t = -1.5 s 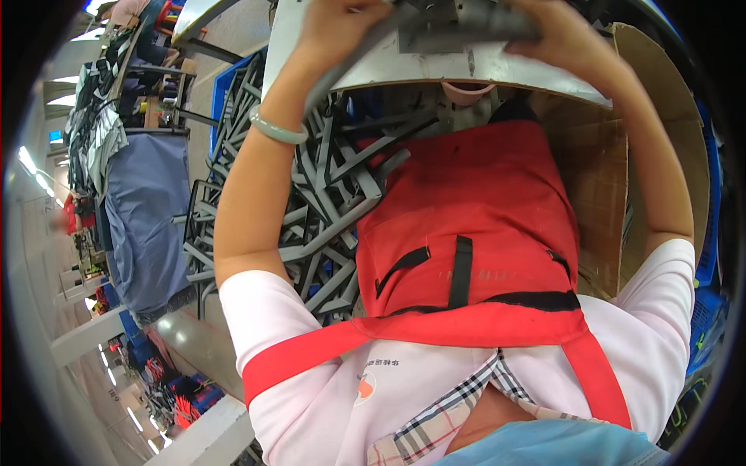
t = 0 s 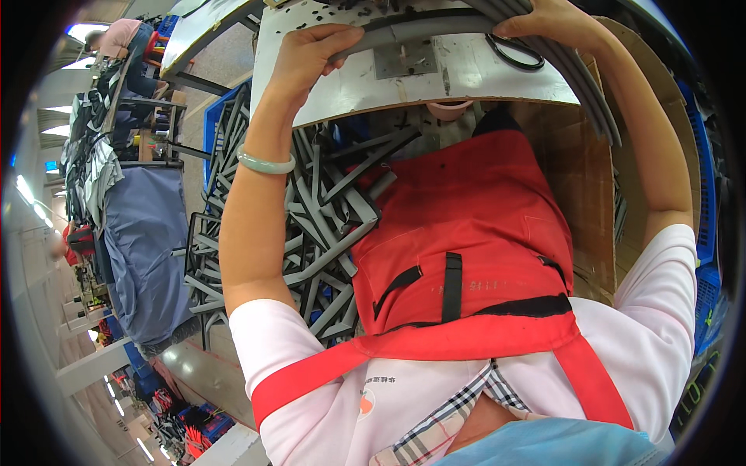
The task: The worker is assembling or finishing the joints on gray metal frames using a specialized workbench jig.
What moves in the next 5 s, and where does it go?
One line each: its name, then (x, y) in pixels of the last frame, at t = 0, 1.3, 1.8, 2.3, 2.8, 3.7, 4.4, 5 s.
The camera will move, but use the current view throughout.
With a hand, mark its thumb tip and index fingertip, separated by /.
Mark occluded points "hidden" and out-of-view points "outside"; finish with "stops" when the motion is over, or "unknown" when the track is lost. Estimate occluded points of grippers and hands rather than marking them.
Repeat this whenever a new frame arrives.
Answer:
bundle of gray strips: (557, 49) (485, 74) (560, 48) (557, 54) (574, 69) (640, 206) hidden hidden
chain of linked gray strips: (356, 43) (386, 113) (378, 54) (369, 42) (327, 37) (312, 79) (323, 127) (335, 175)
left hand: (357, 37)/(360, 36) (377, 121)/(374, 123) (392, 43)/(390, 42) (376, 33)/(378, 30) (331, 14)/(341, 15) (314, 71)/(308, 71) (490, 117)/(488, 111) (451, 187)/(448, 177)
right hand: (505, 36)/(508, 24) (490, 87)/(471, 39) (530, 43)/(526, 19) (508, 32)/(502, 15) (530, 33)/(523, 20) (662, 172)/(664, 162) (581, 143)/(579, 119) (521, 190)/(510, 197)

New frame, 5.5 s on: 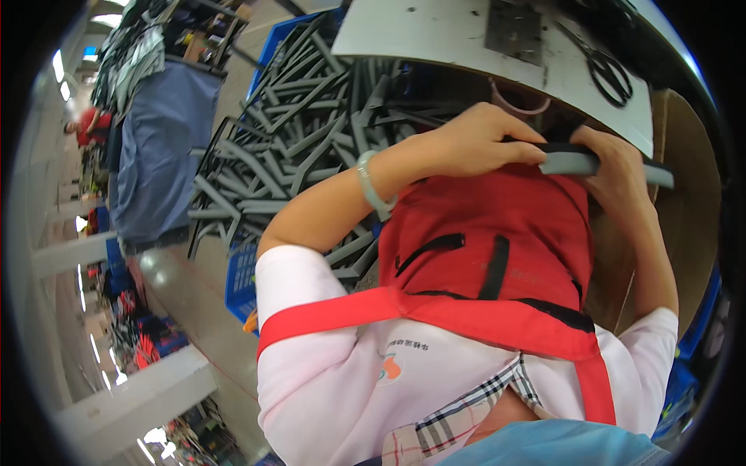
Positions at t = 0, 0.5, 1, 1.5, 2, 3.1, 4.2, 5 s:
bundle of gray strips: (594, 163) (596, 59) (577, 39) (637, 66) (607, 104) (607, 71) hidden (607, 104)
chain of linked gray strips: hidden hidden hidden hidden (457, 130) (499, 45) (461, 9) (485, 147)
left hand: (535, 157)/(535, 152) (520, 39)/(515, 41) (509, 12)/(505, 13) outside (553, 61)/(550, 62) (515, 43)/(508, 38) outside (501, 107)/(493, 82)
right hand: (576, 164)/(573, 130) (561, 61)/(561, 28) (550, 35)/(551, 17) (571, 35)/(576, 15) (500, 101)/(497, 75) (568, 72)/(565, 33) (575, 26)/outside (564, 107)/(564, 76)

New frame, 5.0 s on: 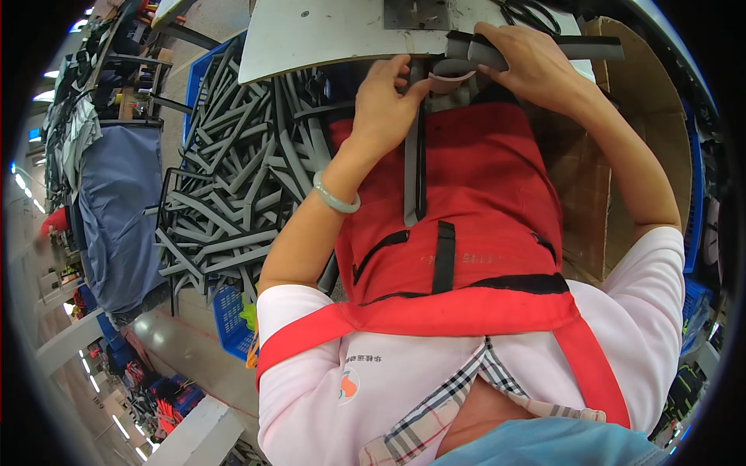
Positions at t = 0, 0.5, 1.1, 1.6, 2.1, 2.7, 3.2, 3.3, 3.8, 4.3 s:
bundle of gray strips: (536, 48) (571, 40) (514, 10) outside outside (513, 15) (532, 48) (502, 40) (555, 57) (542, 0)
chain of linked gray strips: (416, 128) (469, 109) (370, 20) (351, 3) outside (316, 36) (368, 46) (379, 49) (436, 69) (363, 48)
left hand: (422, 83)/(408, 59) (486, 118)/(477, 87) (404, 1)/outside outside outside outside outside (383, 17)/(389, 9) (428, 50)/(419, 18) outside
right hand: (489, 64)/(481, 31) (548, 68)/(549, 26) (501, 34)/outside (471, 6)/outside (471, 1)/outside outside (434, 66)/(425, 54) (484, 64)/(474, 32) (537, 61)/(522, 18) (519, 29)/outside

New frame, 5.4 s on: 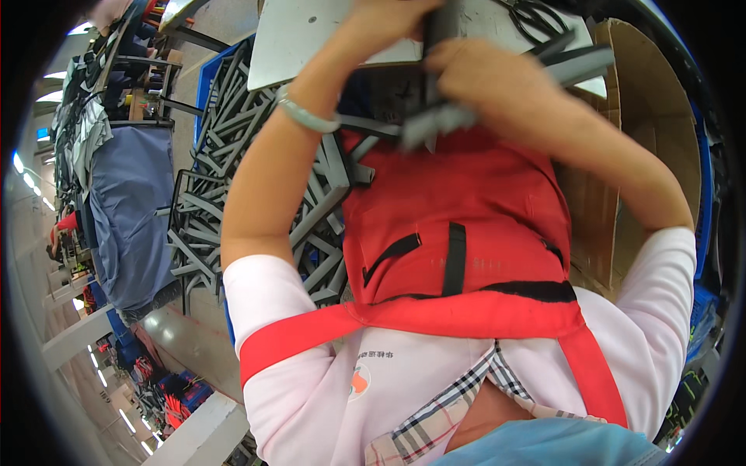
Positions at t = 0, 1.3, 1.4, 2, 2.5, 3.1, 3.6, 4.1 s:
bundle of gray strips: (525, 84) (576, 44) (577, 39) (475, 46) (541, 63) (581, 33) stops
chain of linked gray strips: (437, 41) outside outside (343, 78) (392, 101) (404, 17) outside outside
left hand: outside/(440, 14) outside outside (413, 7)/(402, 15) (407, 74)/(414, 79) (419, 5)/(416, 1) outside outside
right hand: (468, 92)/(451, 75) (518, 9)/outside (518, 3)/outside (490, 72)/(467, 24) (544, 92)/(533, 24) (563, 40)/(558, 9) (542, 19)/outside (535, 1)/outside

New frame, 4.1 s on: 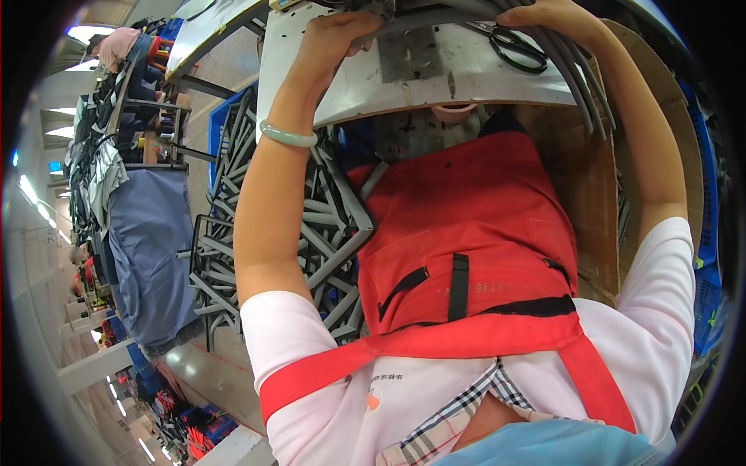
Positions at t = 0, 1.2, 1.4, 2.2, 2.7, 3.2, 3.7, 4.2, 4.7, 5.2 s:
bundle of gray strips: (557, 44) (582, 186) (586, 197) hidden hidden hidden hidden hidden hidden hidden
bundle of gray strips: hidden (311, 128) (317, 121) (510, 162) (512, 161) (476, 36) (461, 21) (471, 126) (501, 83) (482, 60)
chain of linked gray strips: (364, 35) hidden hidden hidden hidden hidden hidden (362, 184) (429, 167) (381, 90)
left hand: (375, 22)/(381, 22) (304, 71)/(311, 78) (310, 65)/(316, 72) (463, 168)/(457, 149) (480, 169)/(479, 159) (400, 48)/(399, 47) (390, 31)/(392, 32) (414, 69)/(414, 53) (431, 152)/(419, 139) (400, 87)/(401, 82)
right hand: (507, 25)/(499, 10) (572, 198)/(577, 194) (552, 220)/(566, 213) (520, 156)/(498, 146) (494, 173)/(464, 136) (461, 47)/(447, 16) (446, 31)/(441, 10) (435, 154)/(408, 137) (462, 107)/(451, 77) (463, 84)/(446, 39)

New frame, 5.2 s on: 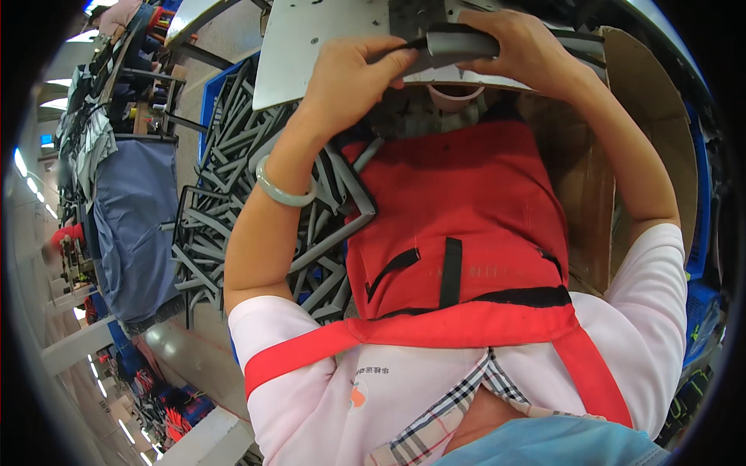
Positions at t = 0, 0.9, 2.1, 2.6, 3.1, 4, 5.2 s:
bundle of gray strips: (495, 44) (483, 5) (494, 77) (508, 28) (497, 7) (486, 92) (573, 46)
chain of linked gray strips: (390, 61) (387, 23) (365, 137) (369, 77) (387, 29) (356, 104) (385, 35)
left hand: (411, 59)/(412, 55) (402, 9)/(400, 7) (389, 110)/(394, 130) (404, 52)/(405, 56) (407, 17)/(402, 16) (441, 31)/(431, 31) (406, 17)/(407, 22)
right hand: (474, 65)/(462, 20) (454, 24)/outside (485, 84)/(475, 66) (509, 59)/(492, 19) (486, 26)/outside (419, 115)/(407, 100) (511, 28)/outside

